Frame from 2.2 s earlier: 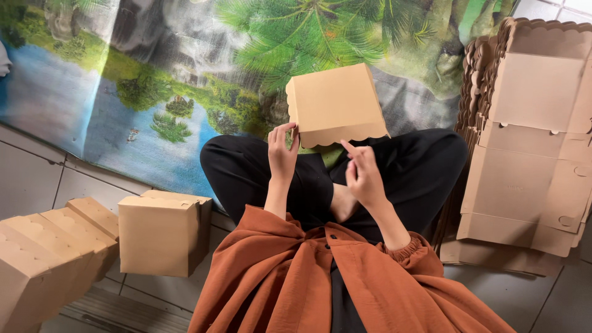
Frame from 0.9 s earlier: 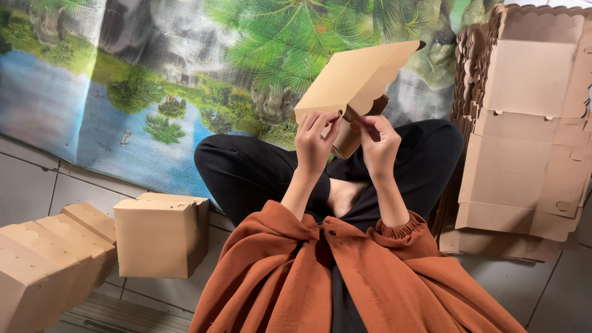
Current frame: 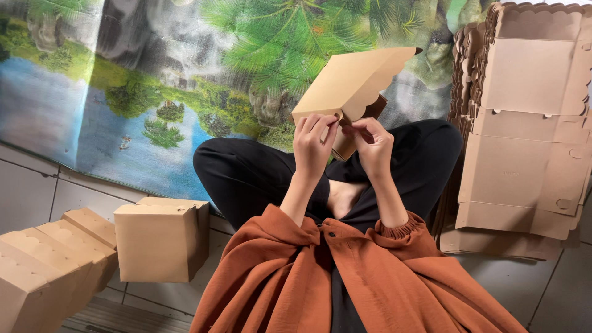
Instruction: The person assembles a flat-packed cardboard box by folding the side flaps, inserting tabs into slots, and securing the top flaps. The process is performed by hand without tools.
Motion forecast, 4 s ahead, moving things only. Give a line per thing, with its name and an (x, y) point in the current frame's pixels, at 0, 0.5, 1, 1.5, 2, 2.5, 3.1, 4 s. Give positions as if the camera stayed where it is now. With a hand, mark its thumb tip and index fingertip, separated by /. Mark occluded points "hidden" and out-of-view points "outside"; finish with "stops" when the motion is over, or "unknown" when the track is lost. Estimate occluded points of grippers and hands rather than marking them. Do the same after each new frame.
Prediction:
left hand: (334, 121)/(335, 121) (337, 122)/(337, 124) (339, 119)/(338, 121) (332, 116)/(331, 120) (332, 117)/(332, 119) (334, 112)/(333, 108) (337, 115)/(337, 112) (335, 122)/(333, 119)
right hand: (346, 127)/(349, 128) (349, 126)/(353, 129) (351, 127)/(352, 125) (346, 120)/(347, 122) (350, 119)/(350, 123) (345, 123)/(348, 114) (349, 119)/(350, 119) (341, 121)/(343, 118)

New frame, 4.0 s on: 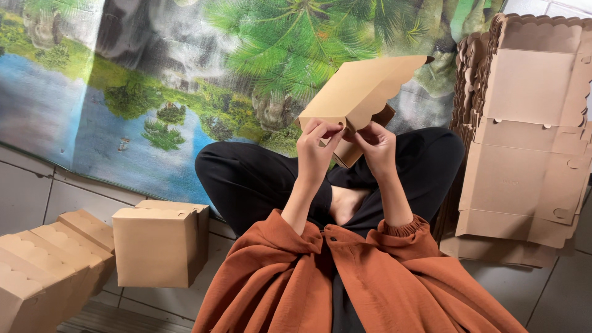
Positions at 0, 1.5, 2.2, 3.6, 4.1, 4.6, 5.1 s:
left hand: (343, 131)/(341, 129) (338, 130)/(336, 129) (335, 128)/(328, 129) (334, 134)/(334, 132) (334, 130)/(333, 130) (336, 136)/(338, 137) (332, 135)/(334, 128)

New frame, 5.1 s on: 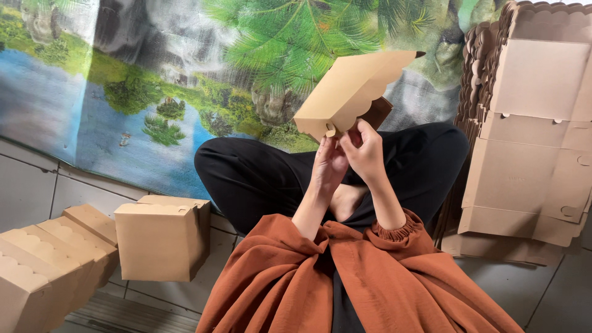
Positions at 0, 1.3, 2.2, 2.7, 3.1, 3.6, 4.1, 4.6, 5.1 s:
brown cardboard box with scalloped lid: (352, 96) (342, 96) (325, 100) (302, 96) (292, 95) (282, 96) (284, 104) (288, 104) (291, 105)
left hand: (332, 133)/(334, 125) (325, 128)/(331, 124) (290, 114)/(295, 125) (245, 108)/(267, 94) (333, 121)/(323, 113) (306, 130)/(301, 135) (306, 132)/(301, 132) (319, 129)/(313, 136) (322, 132)/(317, 137)
right hand: (343, 133)/(346, 135) (334, 131)/(339, 135) (375, 107)/(401, 92) (356, 109)/(358, 107) (335, 129)/(335, 125) (317, 118)/(317, 117) (319, 123)/(320, 121) (325, 125)/(325, 121) (328, 126)/(331, 122)

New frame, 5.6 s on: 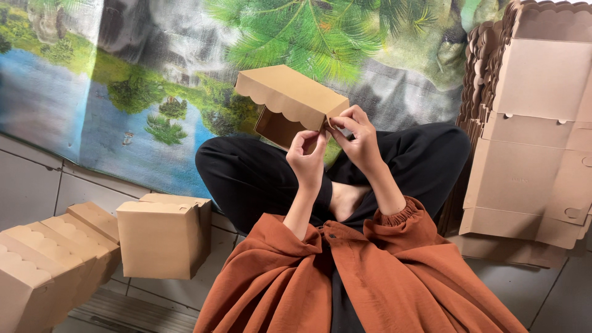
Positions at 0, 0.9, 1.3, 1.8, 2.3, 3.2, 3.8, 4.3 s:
brown cardboard box with scalloped lid: (291, 105) (296, 103) (299, 102) (311, 105) (310, 106) (310, 86) (313, 87) (315, 87)
left hand: (323, 132)/(319, 135) (335, 128)/(333, 128) (337, 129)/(339, 123) (293, 136)/(288, 126) (268, 111)/(263, 107) (287, 117)/(274, 111) (295, 124)/(281, 118) (297, 127)/(284, 118)
right hand: (329, 126)/(332, 125) (344, 124)/(345, 119) (344, 126)/(344, 121) (363, 119)/(364, 128) (343, 146)/(347, 149) (343, 116)/(348, 100) (346, 119)/(347, 104) (351, 117)/(350, 102)

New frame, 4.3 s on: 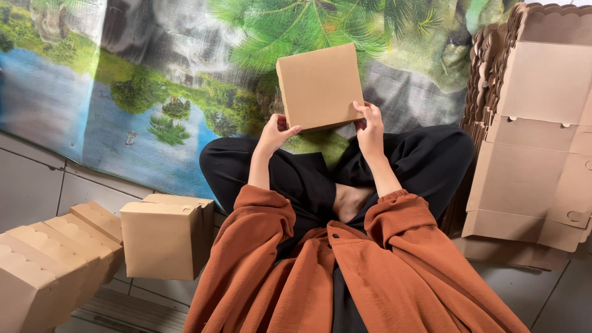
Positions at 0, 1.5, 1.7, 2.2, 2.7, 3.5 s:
left hand: (302, 128)/(288, 119) (305, 134)/(285, 101) (303, 132)/(284, 104) (297, 127)/(285, 102) (298, 129)/(291, 117) (291, 113)/(286, 106)
right hand: (356, 118)/(356, 104) (353, 123)/(357, 99) (351, 124)/(354, 96) (362, 114)/(353, 102) (363, 113)/(357, 101) (363, 127)/(366, 102)

